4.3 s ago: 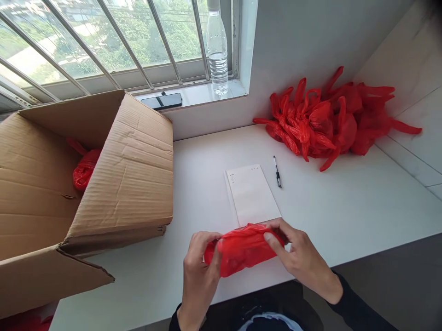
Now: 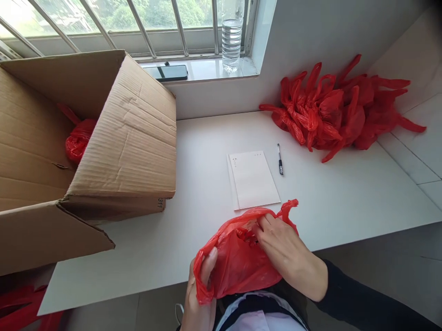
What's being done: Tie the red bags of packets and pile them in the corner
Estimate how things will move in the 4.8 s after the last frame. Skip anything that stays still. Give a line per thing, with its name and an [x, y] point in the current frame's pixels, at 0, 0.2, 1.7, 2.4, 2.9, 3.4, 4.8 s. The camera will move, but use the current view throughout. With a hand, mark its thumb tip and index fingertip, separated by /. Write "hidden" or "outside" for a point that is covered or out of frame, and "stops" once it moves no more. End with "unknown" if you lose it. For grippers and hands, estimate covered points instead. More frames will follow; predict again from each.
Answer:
red plastic bag of packets: [242, 257] [237, 256] [253, 247] [275, 231] [263, 236] [250, 232] [236, 224]

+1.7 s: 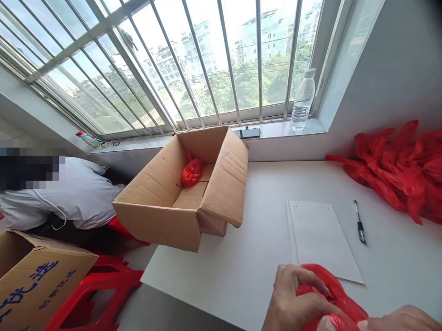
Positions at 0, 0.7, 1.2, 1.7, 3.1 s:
red plastic bag of packets: [330, 296] [359, 279] [344, 282] [329, 275] [299, 272]

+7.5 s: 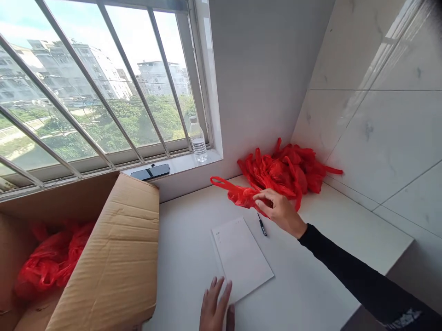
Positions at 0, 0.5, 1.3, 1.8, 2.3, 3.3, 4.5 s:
red plastic bag of packets: [245, 196] outside outside outside [258, 329] outside outside
left hand: [222, 303]/[230, 283] outside/[253, 321] outside outside outside/[228, 327] outside outside
right hand: [258, 201]/[254, 200] outside/[254, 316] [273, 315]/[276, 323] [277, 310]/[279, 317] [288, 312]/outside unknown

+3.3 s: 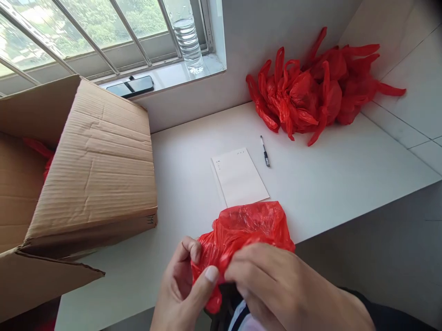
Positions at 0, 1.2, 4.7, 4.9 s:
red plastic bag of packets: [245, 239] [232, 245] [272, 264] [262, 241]
left hand: [214, 258]/[200, 265] [205, 235]/[211, 246] [190, 304]/[210, 274] [197, 279]/[212, 241]

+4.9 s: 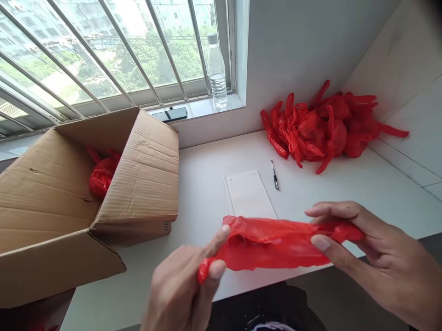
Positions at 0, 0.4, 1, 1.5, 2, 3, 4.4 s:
red plastic bag of packets: [273, 244] [263, 248] [239, 247] [248, 237] [235, 251] [236, 252] [249, 252]
left hand: [222, 266]/[234, 238] [264, 274]/[254, 284] [202, 208]/[212, 219] [206, 214]/[215, 222] unknown
right hand: [312, 239]/[307, 220] [262, 283]/[262, 285] [291, 204]/[278, 187] [274, 217]/[268, 221] [249, 248]/[236, 227] [238, 232]/[227, 218] [253, 247]/[246, 226]

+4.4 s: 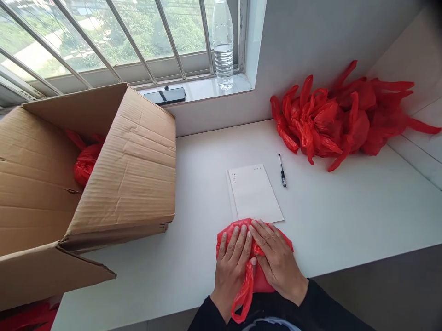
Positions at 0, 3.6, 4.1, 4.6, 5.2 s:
red plastic bag of packets: [285, 131] [285, 131] [277, 122] [246, 196] [244, 239]
right hand: [257, 250]/[250, 229] [274, 189]/[267, 183] [267, 127]/[273, 123] [275, 192]/[260, 186] [287, 230]/[280, 229]

